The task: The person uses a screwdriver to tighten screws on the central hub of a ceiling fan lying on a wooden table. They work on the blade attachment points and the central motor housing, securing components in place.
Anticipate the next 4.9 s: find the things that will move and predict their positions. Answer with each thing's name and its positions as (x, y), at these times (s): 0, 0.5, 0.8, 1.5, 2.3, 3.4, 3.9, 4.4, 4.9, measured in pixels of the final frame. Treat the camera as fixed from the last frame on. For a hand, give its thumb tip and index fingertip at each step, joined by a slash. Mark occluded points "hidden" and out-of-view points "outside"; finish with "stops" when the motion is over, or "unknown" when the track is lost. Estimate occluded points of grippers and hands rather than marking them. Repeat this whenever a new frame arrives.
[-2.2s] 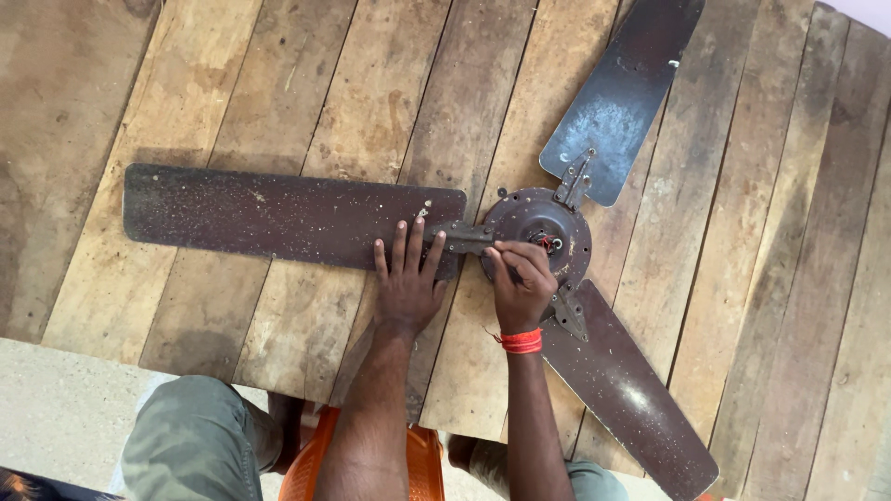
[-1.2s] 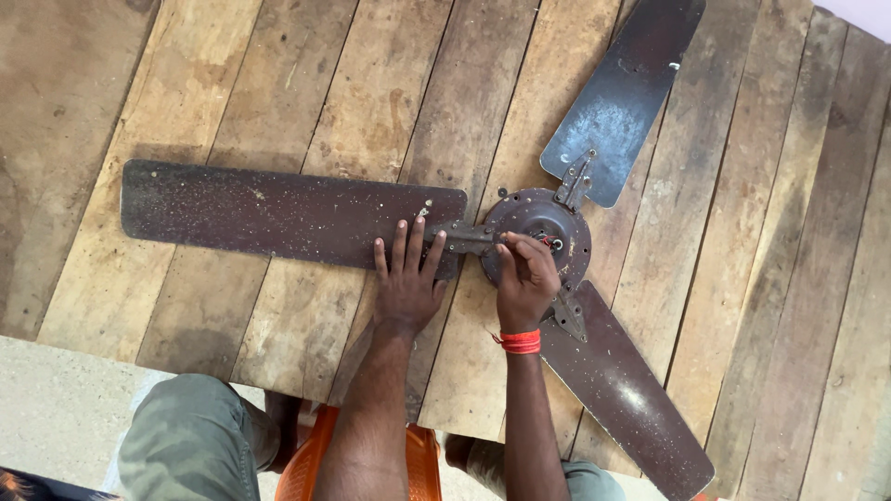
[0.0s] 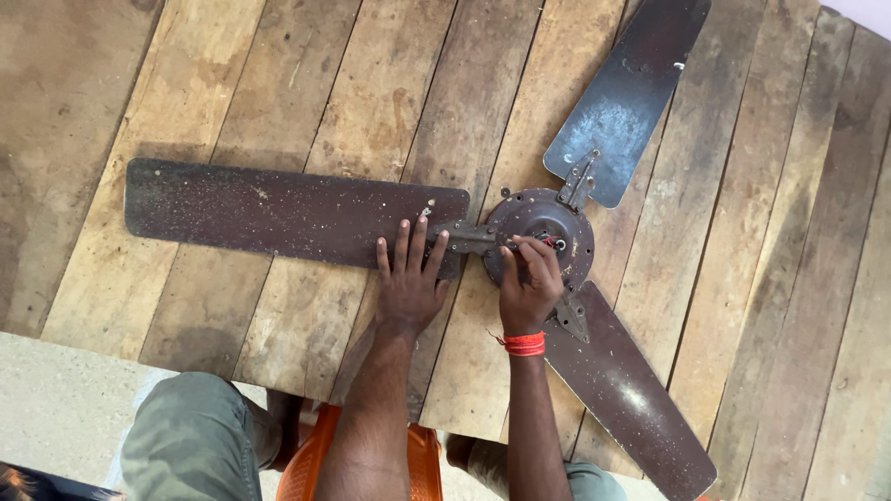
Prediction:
right hand: (506, 248)/(515, 243) (498, 247)/(501, 243) (512, 252)/(507, 247) (512, 238)/(512, 241) (501, 224)/(507, 219) (496, 225)/(508, 216) (511, 227)/(519, 215) stops

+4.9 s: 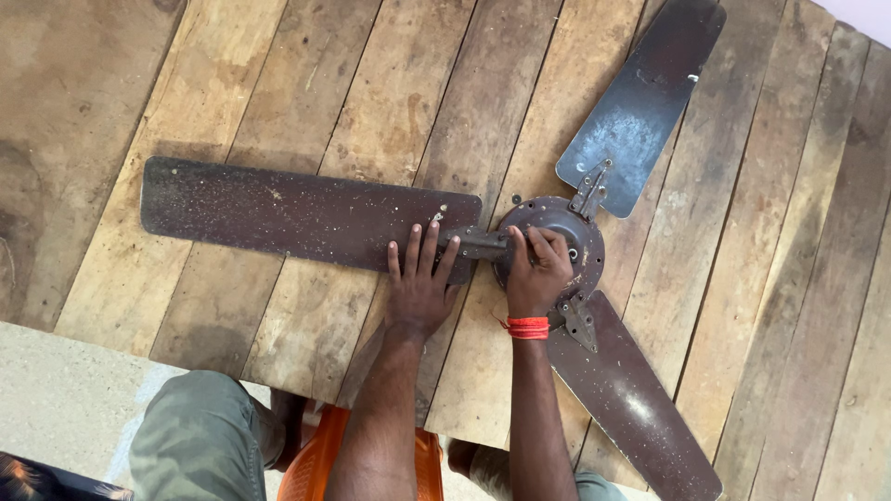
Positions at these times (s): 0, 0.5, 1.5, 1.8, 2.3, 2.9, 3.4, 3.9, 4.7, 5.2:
small screwdriver: (528, 246) (509, 235) (461, 285) (470, 294) (582, 284) (636, 214) (633, 214) (634, 217) (620, 228) (616, 230)
left hand: (461, 288)/(454, 236) (460, 286)/(455, 235) (459, 287)/(453, 232) (460, 282)/(457, 231) (463, 282)/(457, 230) (468, 281)/(464, 232) (468, 282)/(464, 231) (471, 282)/(468, 232) (594, 290)/(571, 213) (582, 250)/(573, 216)
right hand: (516, 230)/(526, 224) (510, 232)/(506, 213) (461, 287)/(470, 276) (464, 293)/(467, 283) (581, 297)/(583, 298) (634, 213)/(647, 200) (627, 212)/(636, 201) (633, 213)/(642, 203) (615, 213)/(627, 210) (609, 219)/(619, 216)

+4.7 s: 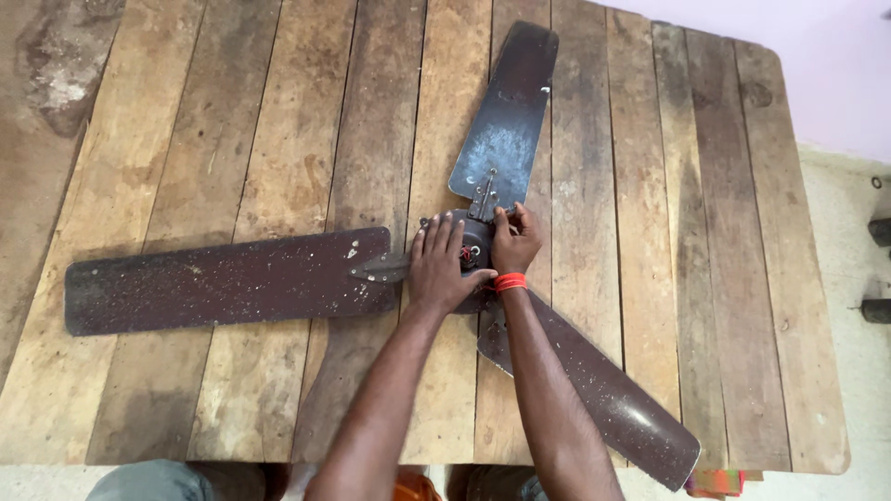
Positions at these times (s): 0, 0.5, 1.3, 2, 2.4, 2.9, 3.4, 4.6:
left hand: (497, 274)/(456, 217) (476, 245)/(460, 219) stops

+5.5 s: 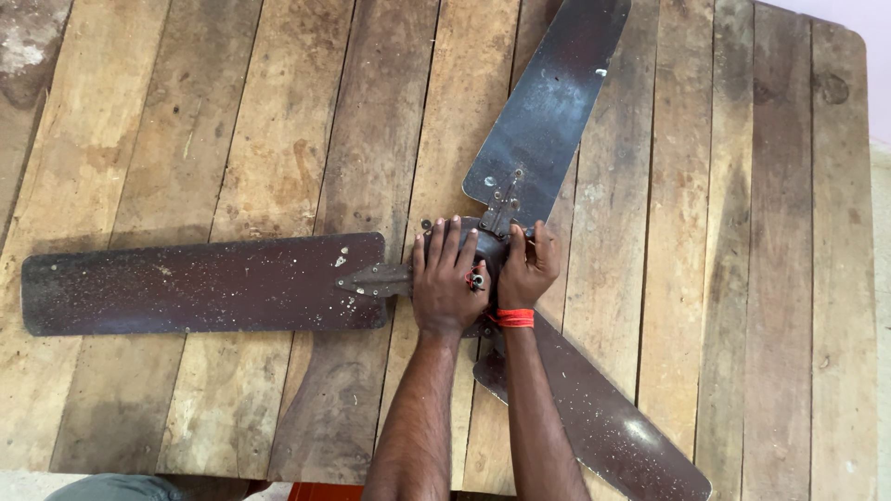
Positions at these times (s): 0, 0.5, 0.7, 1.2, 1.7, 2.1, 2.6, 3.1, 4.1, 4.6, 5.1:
small screwdriver: (526, 234) (523, 232) (522, 230) (522, 226) (521, 225) (526, 230) (524, 233) (527, 232) (521, 223) (509, 231) (504, 223)
right hand: (518, 230)/(532, 219) (515, 230)/(522, 220) (517, 230)/(526, 215) (512, 231)/(531, 218) (512, 233)/(529, 217) (515, 236)/(543, 214) (515, 232)/(537, 216) (520, 232)/(537, 217) (515, 232)/(527, 216) (503, 231)/(513, 220) (499, 226)/(510, 210)

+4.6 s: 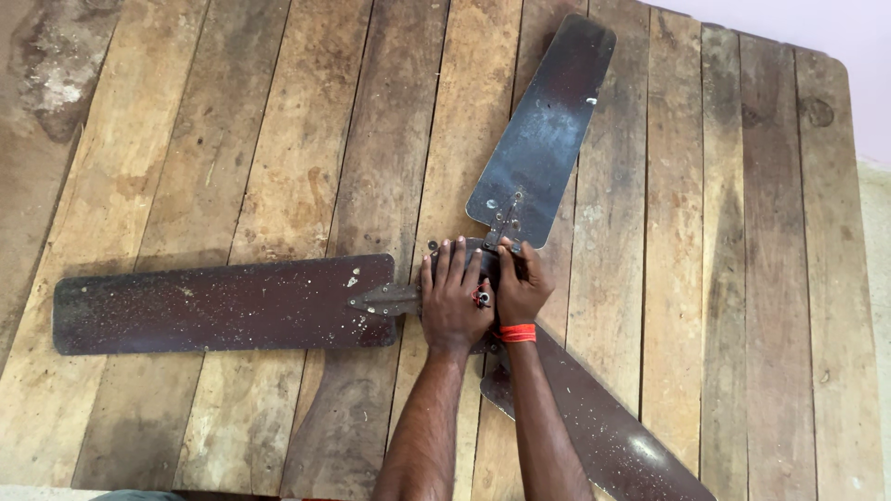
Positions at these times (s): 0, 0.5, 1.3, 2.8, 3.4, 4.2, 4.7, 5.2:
right hand: (505, 250)/(514, 239) (501, 245)/(511, 229) (503, 245)/(508, 234) (501, 239)/(520, 220) (496, 238)/(513, 218) (504, 241)/(512, 235) stops

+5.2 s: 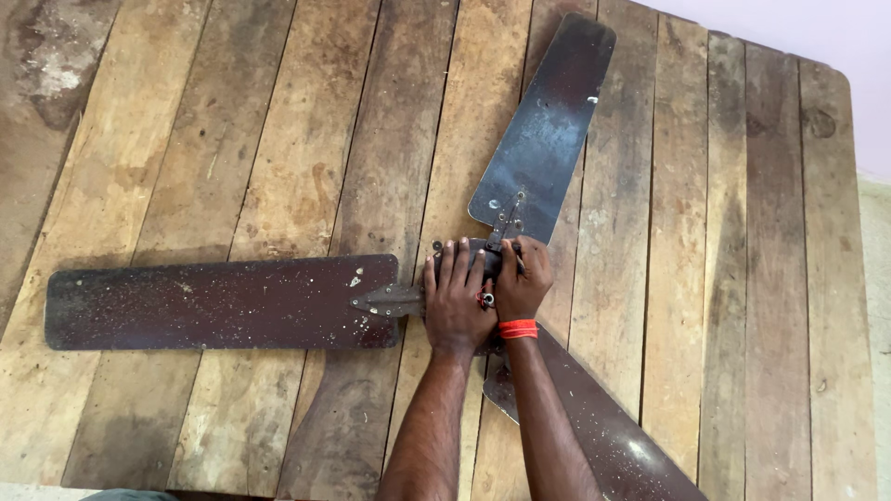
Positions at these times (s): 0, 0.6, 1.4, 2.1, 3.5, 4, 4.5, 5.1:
small screwdriver: (514, 248) (514, 246) (511, 247) (510, 245) (500, 240) (499, 245) (491, 242) (481, 239)
right hand: (507, 243)/(514, 238) (507, 242)/(517, 231) (506, 239)/(514, 229) (499, 237)/(507, 225) (503, 249)/(513, 249) (510, 254)/(517, 258) (495, 244)/(507, 243) (498, 249)/(506, 251)

